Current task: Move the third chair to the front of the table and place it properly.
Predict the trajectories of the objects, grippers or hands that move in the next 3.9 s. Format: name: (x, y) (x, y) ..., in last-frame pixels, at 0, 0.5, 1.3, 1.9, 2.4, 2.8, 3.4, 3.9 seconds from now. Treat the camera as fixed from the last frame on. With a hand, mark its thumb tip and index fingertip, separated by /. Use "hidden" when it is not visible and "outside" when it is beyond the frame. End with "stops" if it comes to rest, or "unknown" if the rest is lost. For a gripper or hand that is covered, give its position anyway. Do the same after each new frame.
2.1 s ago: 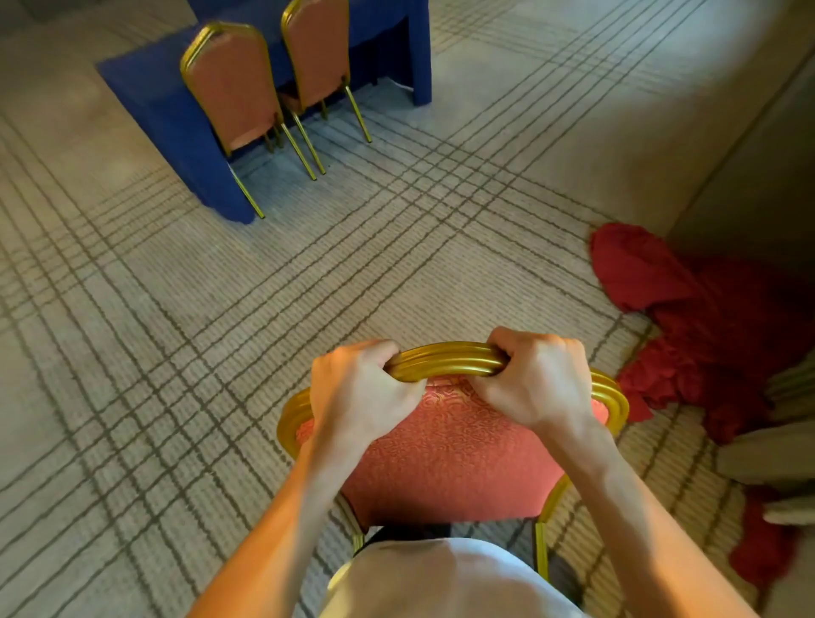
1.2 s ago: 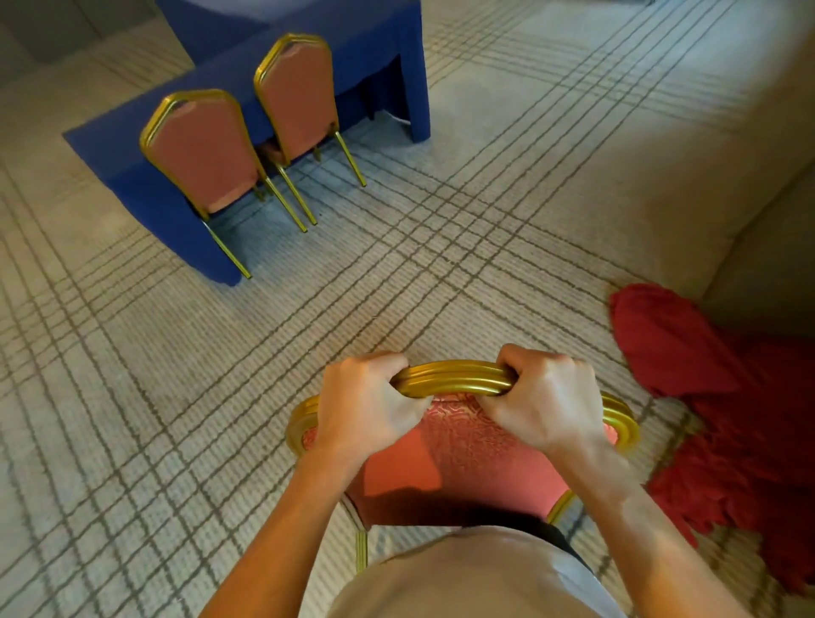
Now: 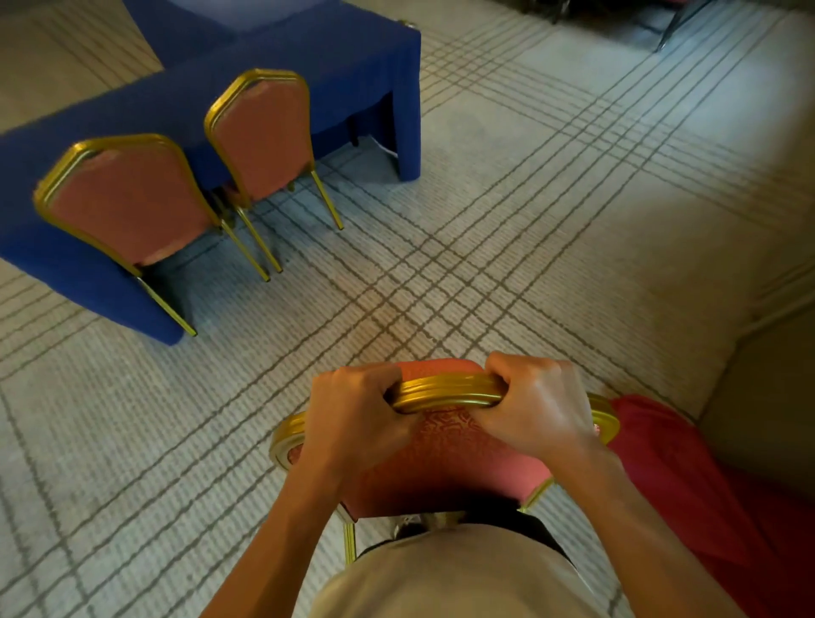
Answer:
orange banquet chair with gold frame: (446, 446) (466, 269) (442, 114) (410, 46) (407, 8) outside outside outside
left hand: (412, 407)/(389, 406) (438, 239)/(417, 242) (418, 99)/(405, 109) (390, 33)/(379, 32) (387, 6)/outside outside outside outside
right hand: (468, 395)/(499, 393) (475, 240)/(499, 229) (445, 90)/(460, 85) (413, 34)/(426, 31) (405, 1)/outside outside outside outside

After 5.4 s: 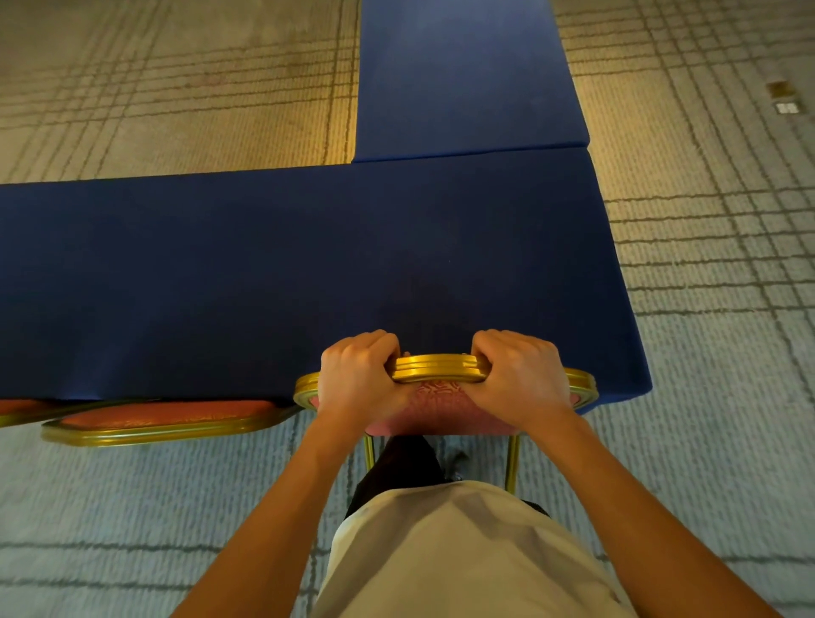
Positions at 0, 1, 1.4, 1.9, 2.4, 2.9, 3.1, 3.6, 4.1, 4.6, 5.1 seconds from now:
orange banquet chair with gold frame: (442, 405) (442, 555) (441, 606) outside outside (444, 613) (442, 588) (438, 538) (432, 479) (441, 436) (436, 406)
left hand: (408, 353)/(390, 367) (439, 582)/(433, 546) outside/(448, 606) outside outside outside outside (397, 595)/(405, 580) (392, 515)/(399, 502) (399, 446)/(408, 438) (386, 402)/(398, 398)
right hand: (461, 369)/(486, 370) (450, 592)/(456, 544) outside outside outside outside outside (483, 604)/(478, 579) (470, 521)/(465, 511) (471, 451)/(465, 442) (461, 409)/(463, 402)

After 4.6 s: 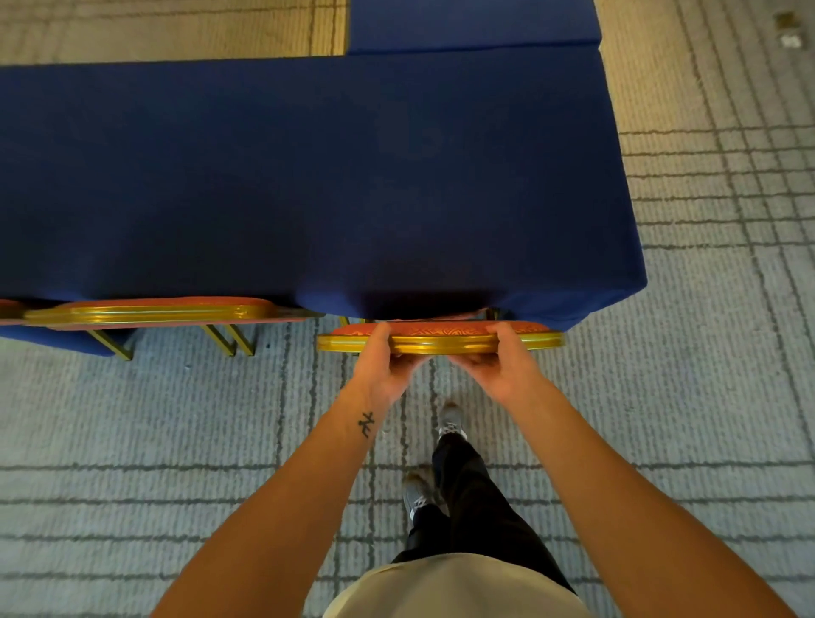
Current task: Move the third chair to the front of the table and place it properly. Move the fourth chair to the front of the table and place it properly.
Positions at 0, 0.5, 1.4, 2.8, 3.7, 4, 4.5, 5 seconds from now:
orange banquet chair with gold frame: (441, 335) (434, 312) (406, 300) (406, 300) hidden hidden hidden hidden
left hand: (405, 326)/(414, 321) (391, 287)/(403, 284) (347, 322)/(369, 323) outside outside unknown
right hand: (476, 330)/(469, 327) (467, 293)/(468, 290) (414, 315)/(393, 336) outside outside outside outside unknown

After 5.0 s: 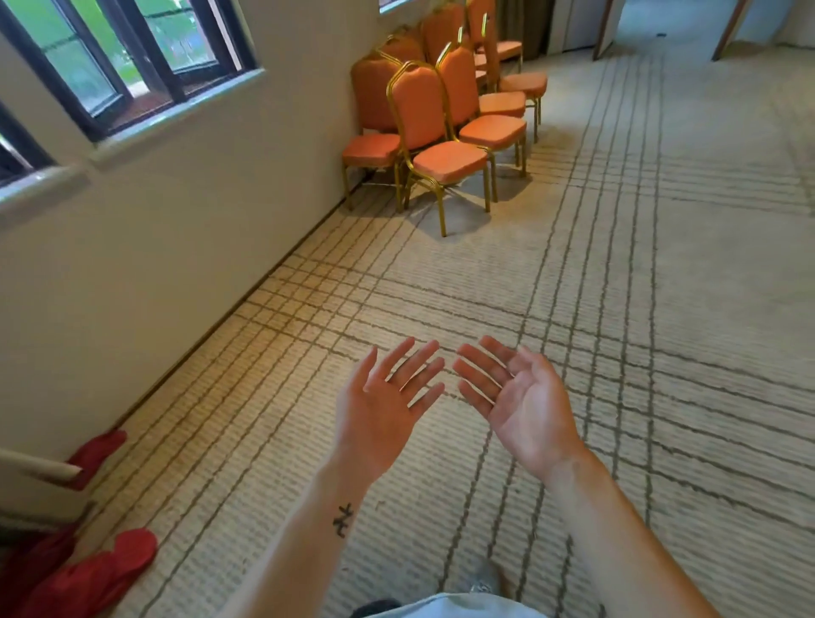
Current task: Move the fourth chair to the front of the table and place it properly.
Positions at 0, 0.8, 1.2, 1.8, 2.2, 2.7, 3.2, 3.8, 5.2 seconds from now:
left hand: (381, 350)/(413, 347) (358, 195)/(380, 200) (347, 151)/(367, 156) (362, 103)/(376, 110) (354, 95)/(367, 102) (344, 72)/(356, 79) (344, 60)/(354, 65) (352, 48)/(362, 54) (392, 53)/(400, 59)
right hand: (518, 349)/(482, 345) (434, 191)/(418, 200) (417, 146)/(403, 154) (413, 100)/(401, 108) (397, 89)/(387, 97) (383, 69)/(376, 78) (382, 56)/(375, 63) (386, 45)/(381, 52) (413, 55)/(410, 62)

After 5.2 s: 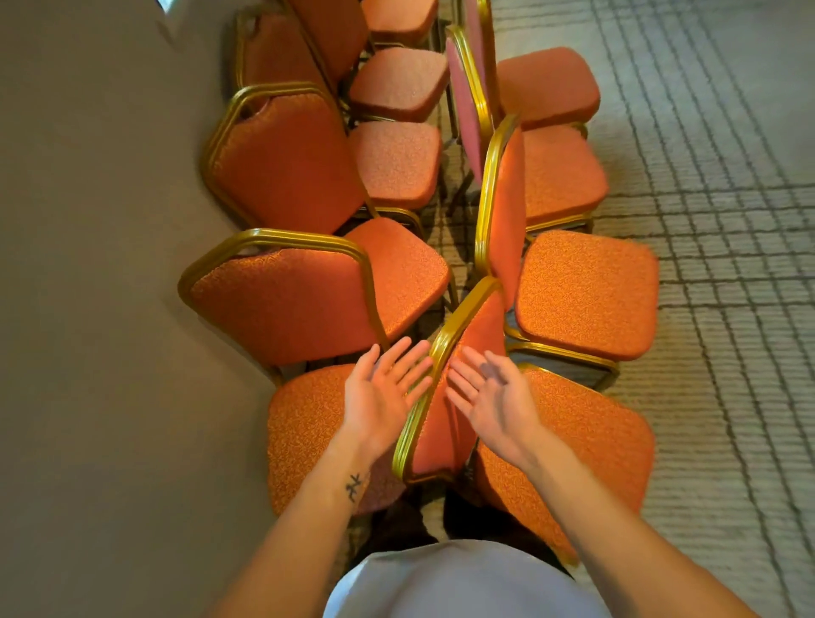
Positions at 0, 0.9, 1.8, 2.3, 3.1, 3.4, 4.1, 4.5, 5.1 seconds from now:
orange banquet chair with gold frame: (516, 427) (516, 427) (639, 492) (668, 502) (673, 501) (687, 513) (708, 546) (704, 542) (731, 535)
left hand: (382, 349)/(411, 345) (464, 332)/(497, 345) (803, 478)/outside outside outside outside outside outside outside
right hand: (483, 353)/(459, 349) (552, 414)/(512, 392) outside outside outside outside outside outside outside

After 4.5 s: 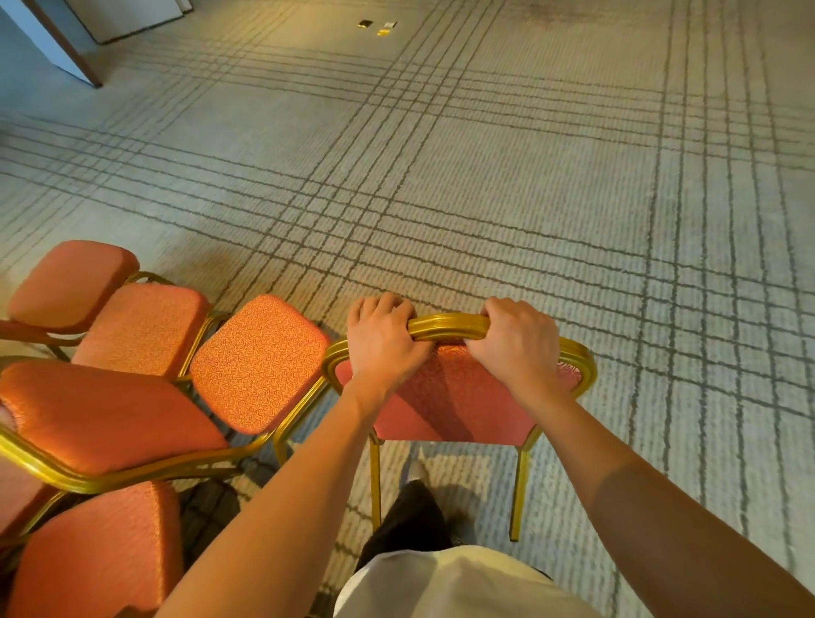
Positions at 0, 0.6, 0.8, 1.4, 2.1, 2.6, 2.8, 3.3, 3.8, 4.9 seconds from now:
orange banquet chair with gold frame: (456, 389) (456, 324) (452, 299) (507, 265) (701, 252) outside outside outside outside outside
left hand: (430, 328)/(412, 328) (431, 265)/(412, 275) (433, 239)/(412, 250) (518, 196)/(492, 199) (746, 179)/(715, 158) outside outside outside outside outside
right hand: (470, 334)/(490, 324) (474, 266)/(495, 264) (475, 246)/(494, 244) (559, 225)/(580, 218) (792, 212)/outside outside outside outside outside outside

